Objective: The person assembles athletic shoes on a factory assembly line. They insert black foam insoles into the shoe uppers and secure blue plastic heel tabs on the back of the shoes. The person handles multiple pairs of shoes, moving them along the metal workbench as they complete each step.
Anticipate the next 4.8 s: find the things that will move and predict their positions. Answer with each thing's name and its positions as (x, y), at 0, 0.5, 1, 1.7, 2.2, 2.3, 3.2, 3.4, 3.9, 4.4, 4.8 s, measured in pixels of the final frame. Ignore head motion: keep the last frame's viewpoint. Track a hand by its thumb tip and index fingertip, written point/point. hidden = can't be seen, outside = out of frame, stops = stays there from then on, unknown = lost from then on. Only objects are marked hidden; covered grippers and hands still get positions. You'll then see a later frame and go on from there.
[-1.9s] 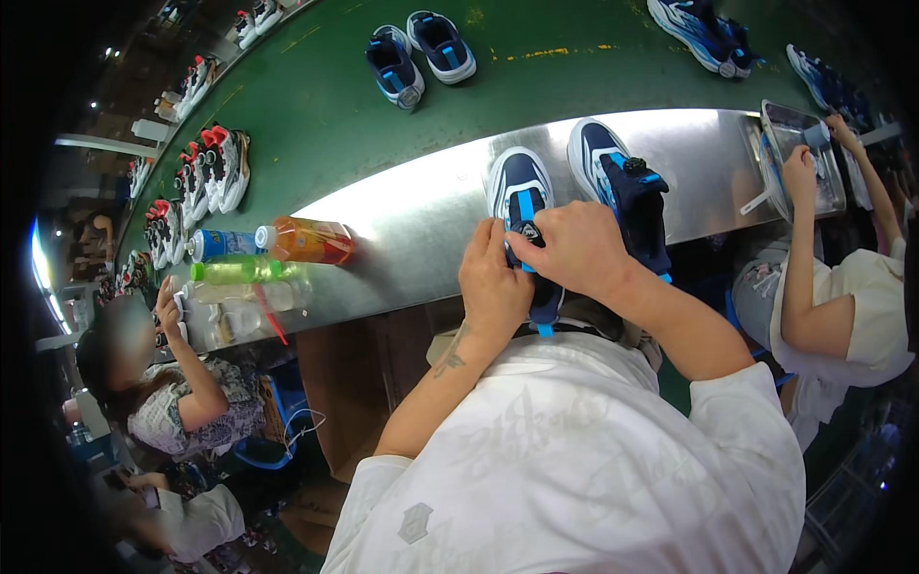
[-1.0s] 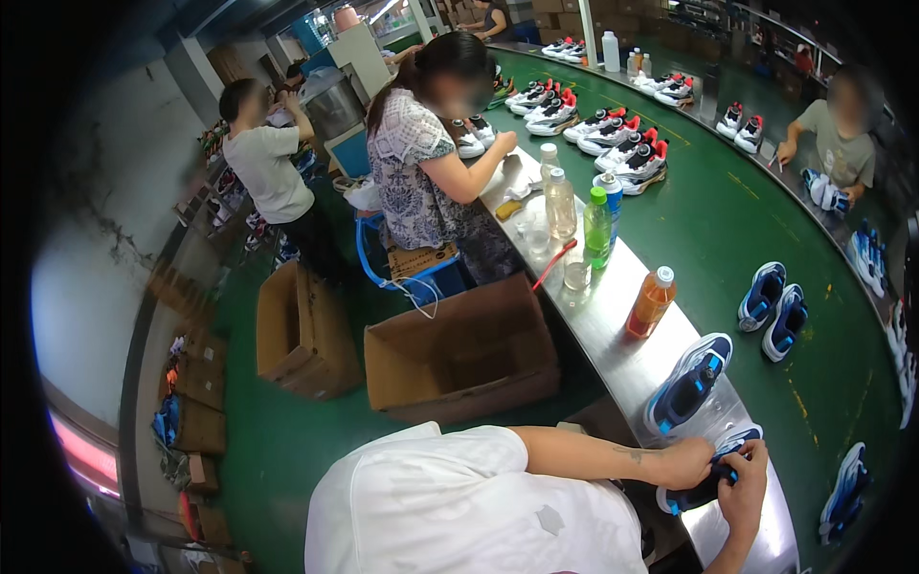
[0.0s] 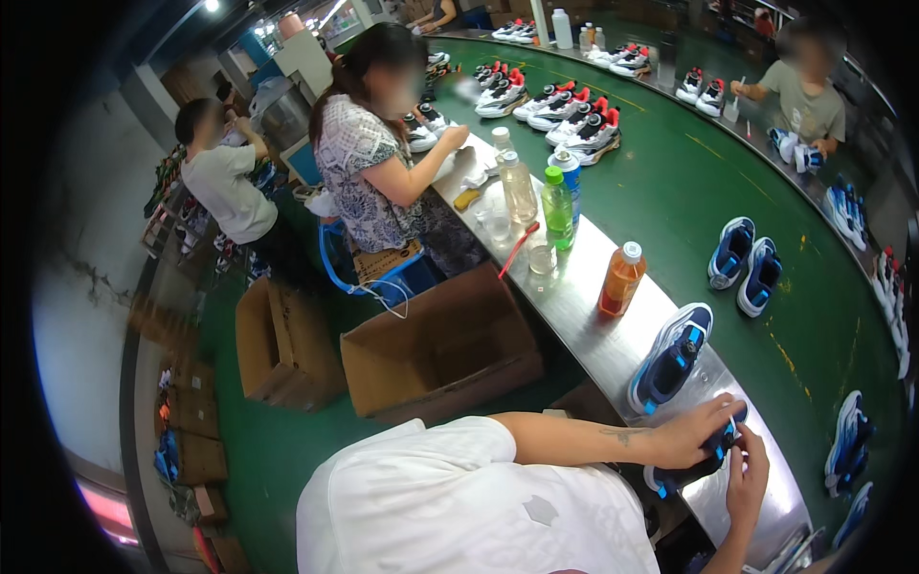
left hand: (713, 446)/(734, 416) (696, 443)/(709, 424) (679, 438)/(701, 414) (678, 436)/(704, 416) (681, 437)/(708, 415) (683, 436)/(710, 414) (678, 439)/(710, 413) (674, 440)/(708, 413) (673, 437)/(708, 412) (669, 438)/(705, 411) (669, 450)/(703, 422)
right hand: (733, 457)/(741, 430) (707, 448)/(722, 451) (697, 439)/(706, 447) (696, 443)/(712, 441) (692, 449)/(710, 438) (693, 450)/(710, 439) (696, 452)/(710, 448) (694, 439)/(703, 452) (697, 441)/(708, 441) (695, 429)/(695, 458) (682, 465)/(720, 442)

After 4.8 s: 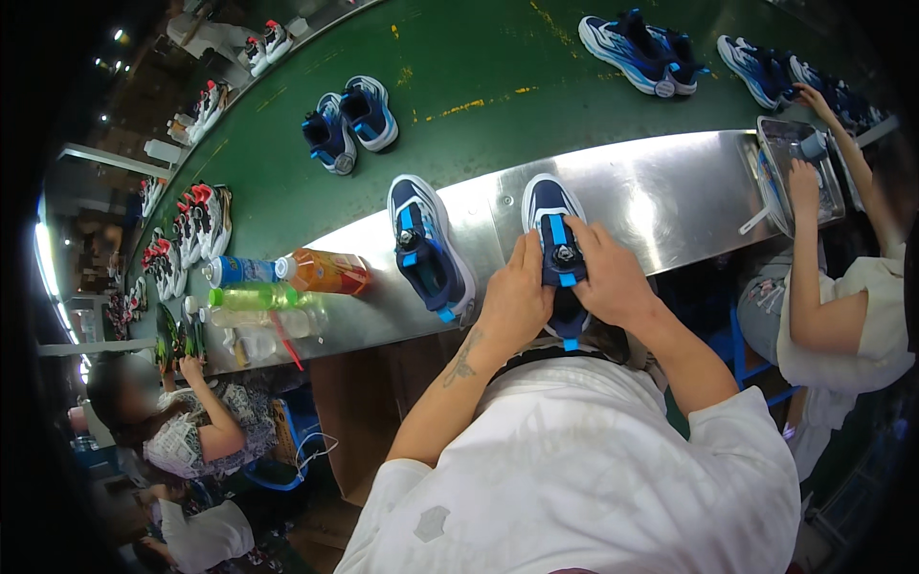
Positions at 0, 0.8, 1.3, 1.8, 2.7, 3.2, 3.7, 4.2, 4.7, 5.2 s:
navy and blue sneaker: (429, 248) (454, 232) (403, 79) (390, 102) stops
navy and blue sneaker: (559, 254) (503, 229) (446, 50) (444, 82) stops
navy and blue sneaker: (626, 55) (626, 55) (626, 55) (611, 57) (527, 262) (533, 259) (540, 257) (536, 256) (542, 254) (543, 254)
navy and blue sneaker: (672, 56) (672, 56) (672, 56) (648, 47) (616, 211) (625, 197) stops
left hand: (545, 282)/(533, 230) (429, 245)/(431, 225) (413, 247)/(413, 232) (420, 248)/(421, 238) (528, 281)/(516, 258) (523, 278)/(515, 242) (544, 268)/(580, 240) (529, 274)/(515, 241) (527, 274)/(520, 240) (520, 268)/(521, 237)
right hand: (571, 276)/(570, 220) (521, 291)/(495, 264) (495, 86)/(490, 59) (650, 88)/(643, 66) (641, 273)/(614, 219) (553, 272)/(512, 245) (566, 295)/(570, 227) (541, 250)/(537, 234) (540, 255)/(571, 242) (534, 259)/(559, 238)

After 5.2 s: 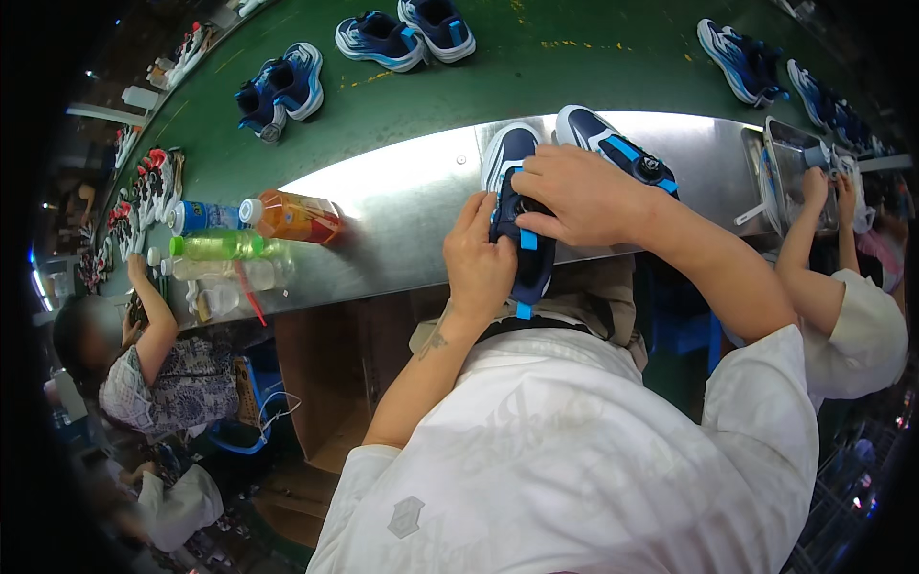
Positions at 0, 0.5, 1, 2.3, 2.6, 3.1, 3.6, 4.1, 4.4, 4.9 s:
navy and blue sneaker: (520, 215) (520, 215) (518, 214) (500, 201) (456, 188) (456, 188) (456, 188) (469, 177) (476, 85) (443, 28)
navy and blue sneaker: (616, 161) (616, 161) (616, 161) (616, 161) (622, 180) (567, 199) (564, 196) (546, 167) (543, 66) (495, 11)
navy and blue sneaker: (727, 60) (727, 60) (727, 60) (727, 60) (727, 60) (727, 60) (727, 60) (727, 60) (727, 60) (685, 39)
navy and blue sneaker: (761, 67) (761, 67) (761, 67) (761, 67) (761, 67) (761, 67) (761, 67) (761, 67) (761, 67) (720, 45)
left hand: (493, 227)/(497, 195) (496, 233)/(494, 195) (495, 234)/(492, 193) (479, 220)/(474, 192) (436, 212)/(419, 173) (542, 224)/(529, 206) (550, 227)/(528, 183) (445, 179)/(446, 169) (414, 171)/(418, 168) (430, 173)/(429, 164)
right hand: (509, 219)/(537, 200) (511, 219)/(536, 200) (508, 220)/(538, 205) (598, 206)/(575, 155) (654, 194)/(618, 165) (588, 219)/(566, 171) (578, 205)/(570, 176) (522, 253)/(489, 226) (508, 142)/(505, 113) (687, 48)/(679, 20)

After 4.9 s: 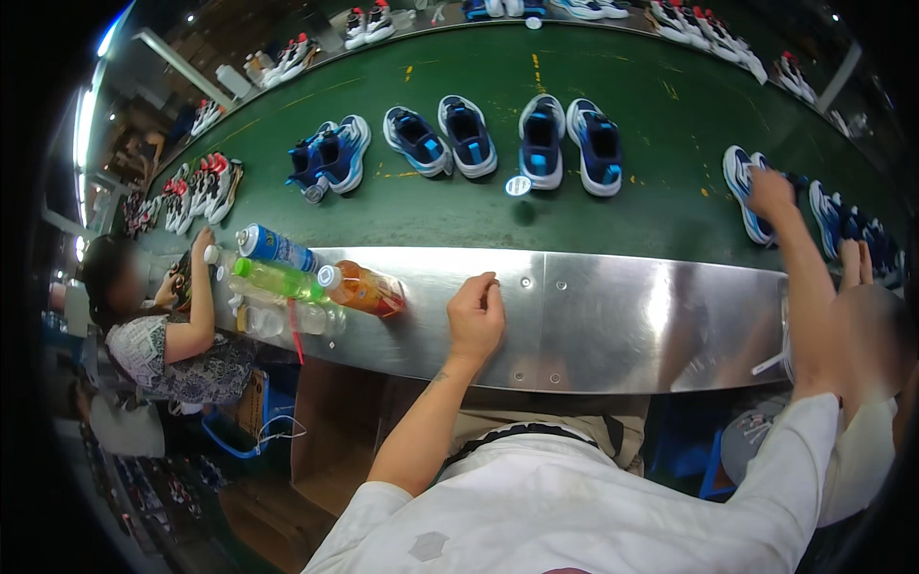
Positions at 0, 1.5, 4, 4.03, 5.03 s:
navy and blue sneaker: (747, 197) (686, 251) (606, 358) stops
navy and blue sneaker: (777, 201) (728, 248) (727, 323) stops
left hand: (492, 288)/(492, 278) (509, 281)/(508, 273) (595, 365)/(588, 318) (595, 365)/(589, 319) (583, 359)/(589, 320)
right hand: (746, 197)/(744, 166) (705, 271)/(699, 240) (624, 355)/(613, 329) (620, 357)/(611, 332) (606, 367)/(623, 347)

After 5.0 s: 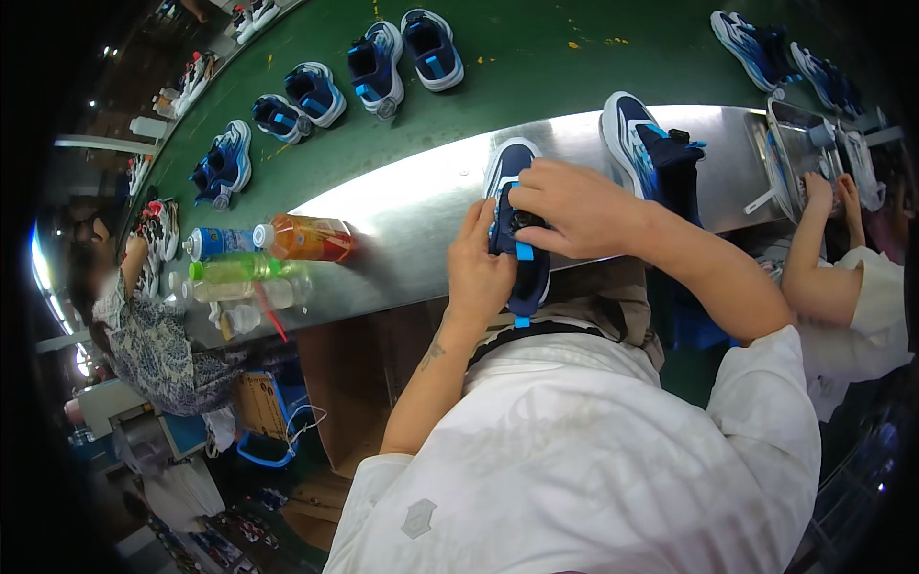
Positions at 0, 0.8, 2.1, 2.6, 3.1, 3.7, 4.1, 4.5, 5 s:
navy and blue sneaker: (518, 228) (523, 226) (527, 225) (455, 203) stops
navy and blue sneaker: (650, 161) (650, 161) (650, 161) (661, 164) (571, 205) stops
left hand: (507, 243)/(499, 201) (509, 238)/(504, 199) (522, 243)/(511, 206) (443, 224)/(433, 195) (556, 223)/(546, 207) (577, 225)/(603, 189) (584, 224)/(551, 170) (573, 218)/(552, 170) (569, 217)/(550, 169)
right hand: (518, 242)/(533, 215) (514, 236)/(529, 213) (507, 215)/(547, 232) (695, 162)/(675, 132) (589, 223)/(558, 209) (592, 241)/(600, 171) (595, 191)/(569, 174) (585, 199)/(596, 183) (577, 208)/(604, 204)

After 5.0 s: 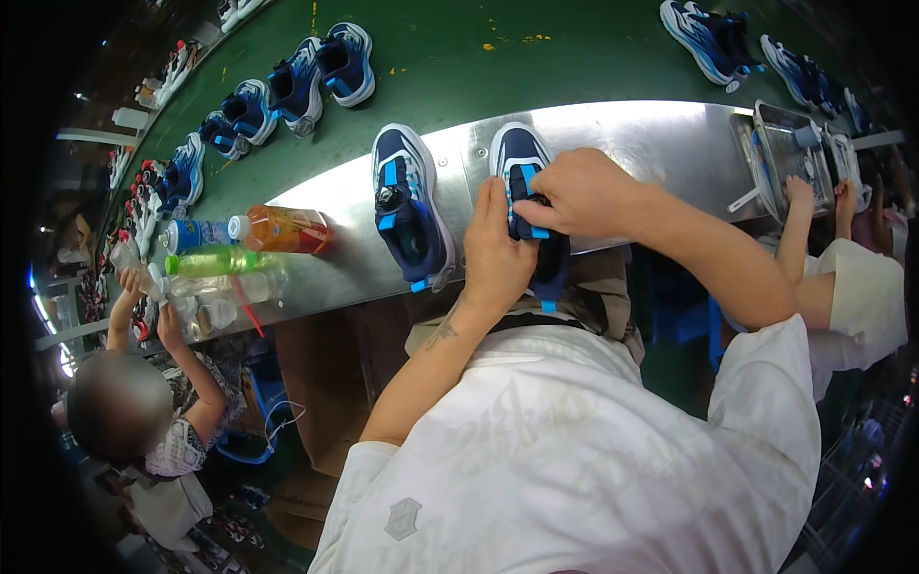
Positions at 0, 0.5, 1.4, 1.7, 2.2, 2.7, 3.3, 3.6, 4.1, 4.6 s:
navy and blue sneaker: (411, 207) (411, 207) (411, 207) (411, 207) (411, 207) (411, 207) (417, 195) (466, 166) (526, 4) (514, 9)
navy and blue sneaker: (530, 212) (532, 211) (536, 213) (535, 212) (536, 213) (539, 209) (476, 182) (516, 140) (571, 9) (566, 15)
left hand: (524, 226)/(503, 176) (525, 226)/(507, 174) (529, 225)/(518, 177) (533, 223)/(519, 177) (531, 223)/(518, 179) (537, 253)/(529, 195) (399, 198)/(395, 185) (420, 183)/(432, 174) (433, 196)/(436, 186) (426, 204)/(428, 193)
right hand: (531, 219)/(562, 213) (524, 219)/(548, 199) (544, 225)/(541, 197) (531, 224)/(556, 201) (530, 213)/(570, 214) (570, 213)/(595, 224) (505, 269)/(456, 236) (522, 219)/(524, 181) (575, 40)/(572, 26) (713, 90)/(705, 62)

